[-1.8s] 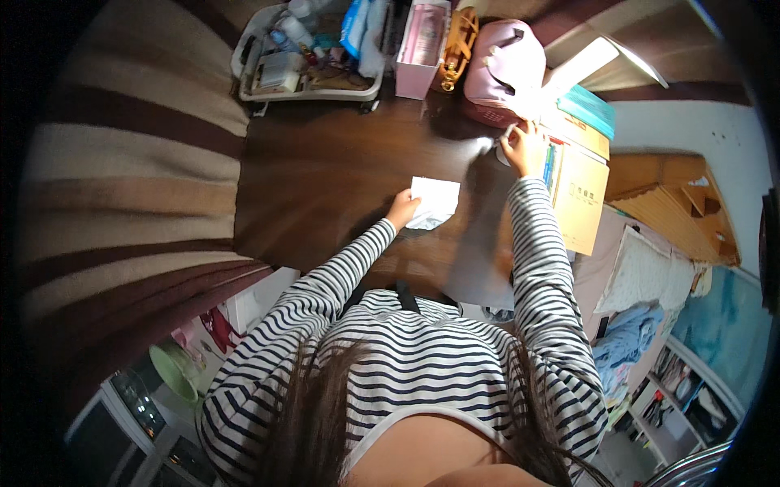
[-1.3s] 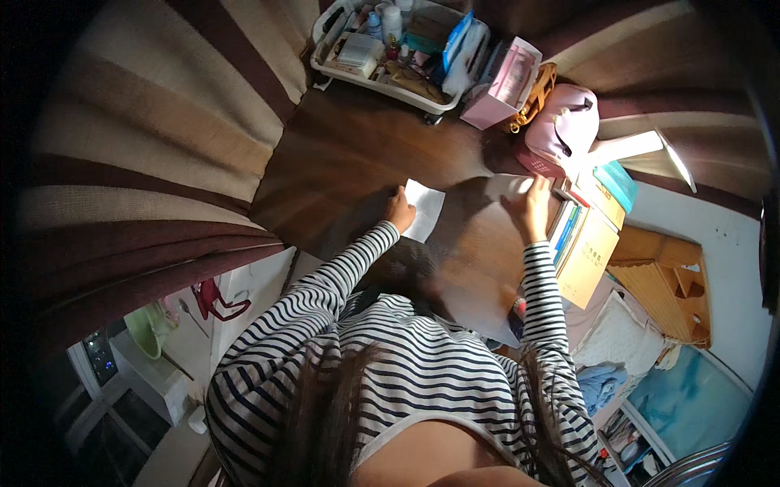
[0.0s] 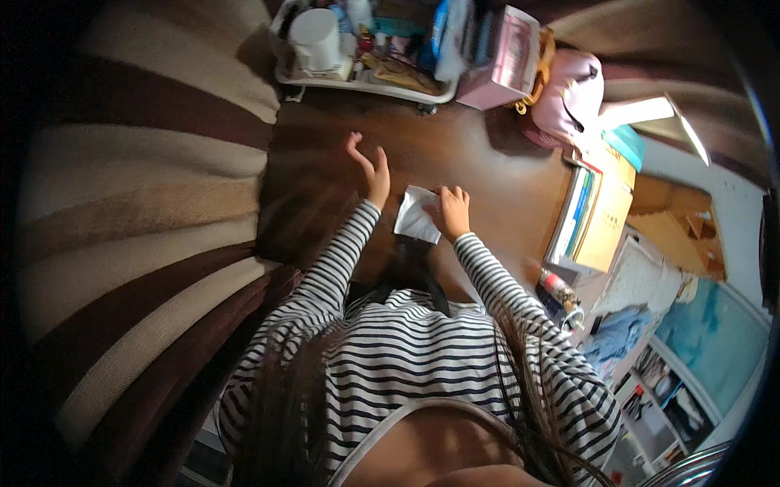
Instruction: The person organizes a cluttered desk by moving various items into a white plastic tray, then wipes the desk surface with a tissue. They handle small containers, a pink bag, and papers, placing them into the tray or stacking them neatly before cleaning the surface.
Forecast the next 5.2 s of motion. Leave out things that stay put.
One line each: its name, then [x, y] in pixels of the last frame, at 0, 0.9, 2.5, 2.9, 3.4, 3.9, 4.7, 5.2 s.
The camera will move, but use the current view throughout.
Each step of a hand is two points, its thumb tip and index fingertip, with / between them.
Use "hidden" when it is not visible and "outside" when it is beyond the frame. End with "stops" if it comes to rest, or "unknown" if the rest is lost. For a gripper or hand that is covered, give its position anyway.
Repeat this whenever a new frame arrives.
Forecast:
white tissue: [418, 214] [532, 162] [309, 121] [281, 196] [322, 161] [332, 260] [329, 262] [499, 165]
left hand: [378, 147]/[357, 135] [479, 225]/[482, 215] [333, 217]/[332, 213] [291, 254]/[287, 250] [316, 256]/[317, 251] [321, 287]/[326, 283] [336, 274]/[342, 271] [386, 269]/[392, 266]
right hand: [431, 206]/[439, 188] [511, 157]/[525, 141] [296, 143]/[289, 120] [281, 222]/[266, 201] [327, 184]/[311, 165] [343, 275]/[326, 263] [342, 289]/[325, 274] [491, 182]/[488, 170]

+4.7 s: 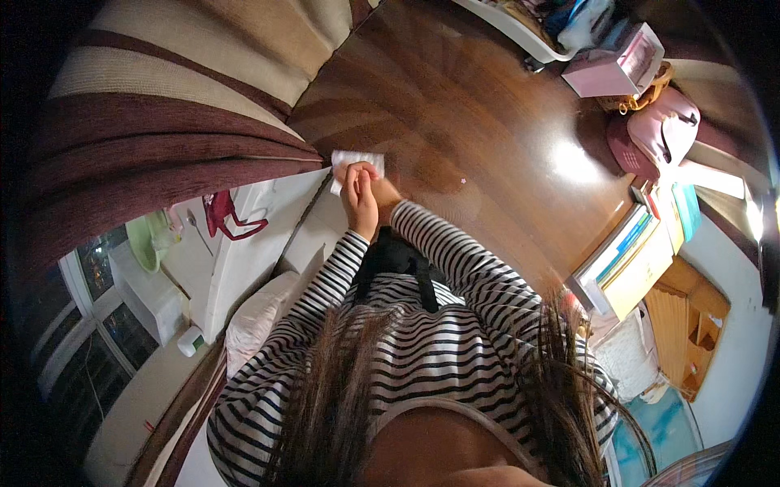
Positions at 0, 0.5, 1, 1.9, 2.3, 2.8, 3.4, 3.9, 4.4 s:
white tissue: [357, 168] [577, 165] [438, 154] [573, 250] [514, 162] [545, 260] [501, 227] [550, 278] [545, 200]
left hand: [364, 171]/[371, 173] [423, 192]/[429, 193] [419, 257]/[425, 256] [464, 219]/[472, 220] [429, 194]/[438, 199] [495, 207]/[496, 215] [503, 204]/[503, 211] [506, 202]/[506, 209] [494, 162]/[497, 166]
right hand: [356, 202]/[345, 179] [559, 171]/[561, 159] [414, 167]/[413, 137] [557, 223]/[580, 221] [479, 153]/[504, 134] [514, 237]/[540, 230] [458, 205]/[484, 190] [537, 248]/[556, 254] [514, 183]/[540, 183]

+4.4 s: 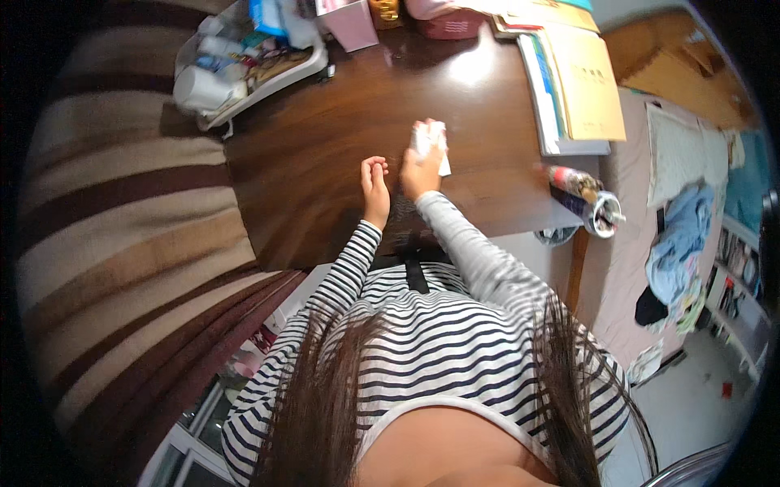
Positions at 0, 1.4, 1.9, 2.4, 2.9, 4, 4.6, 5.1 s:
white tissue: [430, 146] [531, 192] [524, 202] [524, 202] [524, 202] [524, 202] [524, 202] [515, 203]
slim pink brush holder: [573, 183] [573, 183] [578, 184] [486, 147] [349, 60] [342, 52] stops
blue pen cup with white rim: [592, 209] [592, 209] [592, 209] [585, 206] [445, 88] [382, 40] [375, 43] [375, 43]
left hand: [378, 162]/[387, 160] [475, 182]/[480, 167] [568, 196]/[579, 168] [498, 159]/[486, 130] [369, 66]/[337, 57] [370, 63]/[341, 62] [408, 127]/[391, 117] [442, 186]/[436, 171]
right hand: [415, 154]/[431, 131] [503, 189]/[519, 171] [532, 213]/[556, 218] [557, 191]/[597, 202] [425, 108]/[448, 84] [375, 69]/[400, 38] [433, 111]/[443, 88] [494, 198]/[514, 179]

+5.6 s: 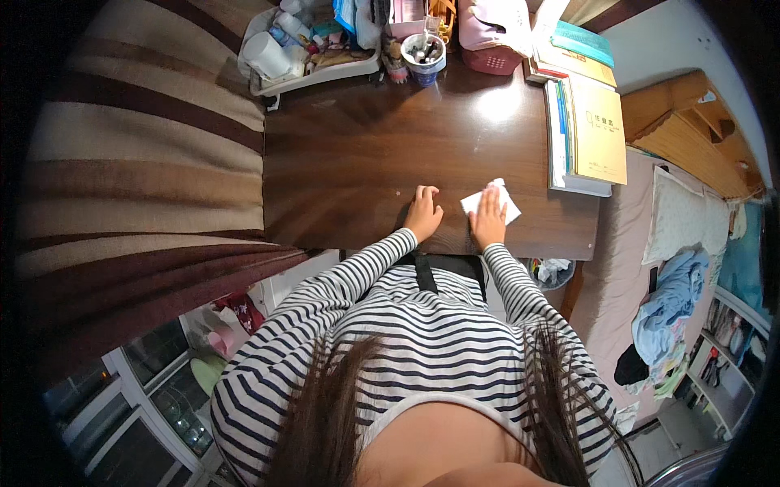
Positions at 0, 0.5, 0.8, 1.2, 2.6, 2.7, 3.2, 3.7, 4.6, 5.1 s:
white tissue: [491, 203] [471, 167] [498, 155] [516, 212] [589, 210] [591, 213] [551, 286] [562, 273] stops
left hand: [437, 207]/[434, 192] [431, 196]/[428, 181] [448, 193]/[447, 179] [484, 207]/[488, 194] [531, 223]/[536, 214] [534, 226]/[540, 218] [556, 252]/[560, 249] [555, 293]/[558, 293] [563, 151]/[548, 128] [576, 149]/[555, 122]
right hand: [471, 212]/[488, 190] [448, 173]/[455, 148] [477, 149]/[493, 131] [496, 212]/[504, 190] [582, 206]/[592, 204] [591, 219]/[587, 223] [555, 281]/[550, 282] [530, 283]/[525, 287] [615, 141]/[611, 144] [604, 142]/[604, 144]

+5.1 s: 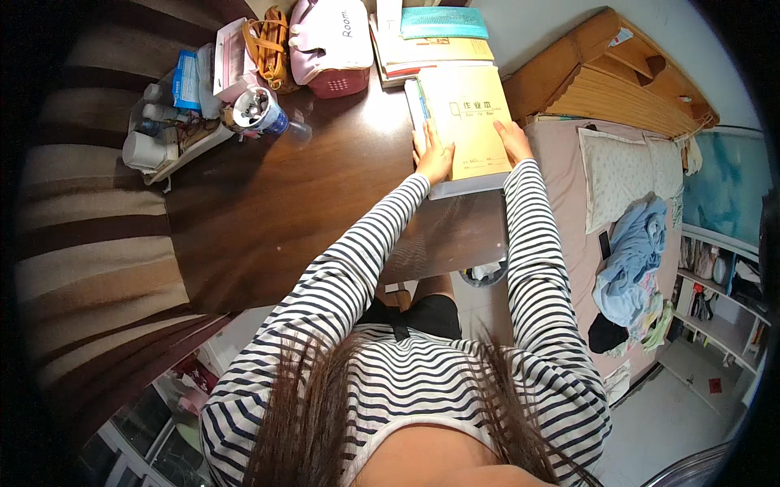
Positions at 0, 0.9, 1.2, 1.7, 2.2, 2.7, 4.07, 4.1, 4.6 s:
lined waste bin: [484, 273] [484, 273] [484, 273] [484, 273] [484, 273] [484, 273] [469, 128] stops
left hand: [455, 144]/[426, 121] [445, 98]/[436, 76] [449, 102]/[436, 78] [446, 103]/[435, 78] [507, 156]/[511, 127] [503, 292]/[506, 274] [514, 210]/[505, 197] [514, 209]/[505, 197] [510, 228]/[500, 216]
right hand: [495, 122]/[499, 123] [448, 93]/[451, 74] [475, 90]/[486, 74] [469, 122]/[483, 100] [529, 230]/[538, 221] [517, 289]/[514, 290] [485, 148]/[485, 148] [483, 147]/[484, 147] [494, 183]/[491, 187]

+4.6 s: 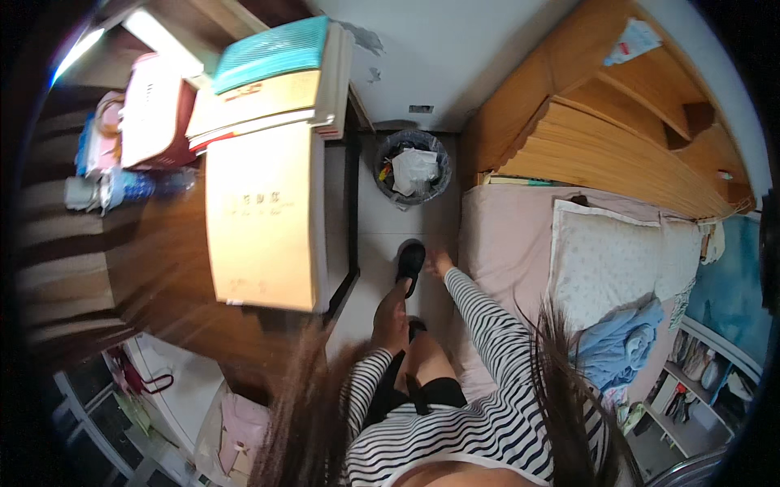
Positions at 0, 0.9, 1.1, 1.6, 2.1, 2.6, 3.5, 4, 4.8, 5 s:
cream white garment: hidden outside outside [236, 467] [235, 475] outside outside outside outside outside
left hand: [408, 321]/[401, 302] [295, 469]/[298, 466] [265, 486]/[262, 486] [241, 470]/[233, 471] [231, 456]/[224, 449] [212, 461]/[210, 455] outside outside [226, 471]/[228, 467] [234, 461]/[229, 453]
right hand: [428, 249]/[427, 251] [330, 425]/[335, 420] [290, 445]/[293, 440] [250, 418]/[246, 403] [241, 446]/[245, 442] outside/[264, 486] outside outside outside [305, 486]/[309, 480]

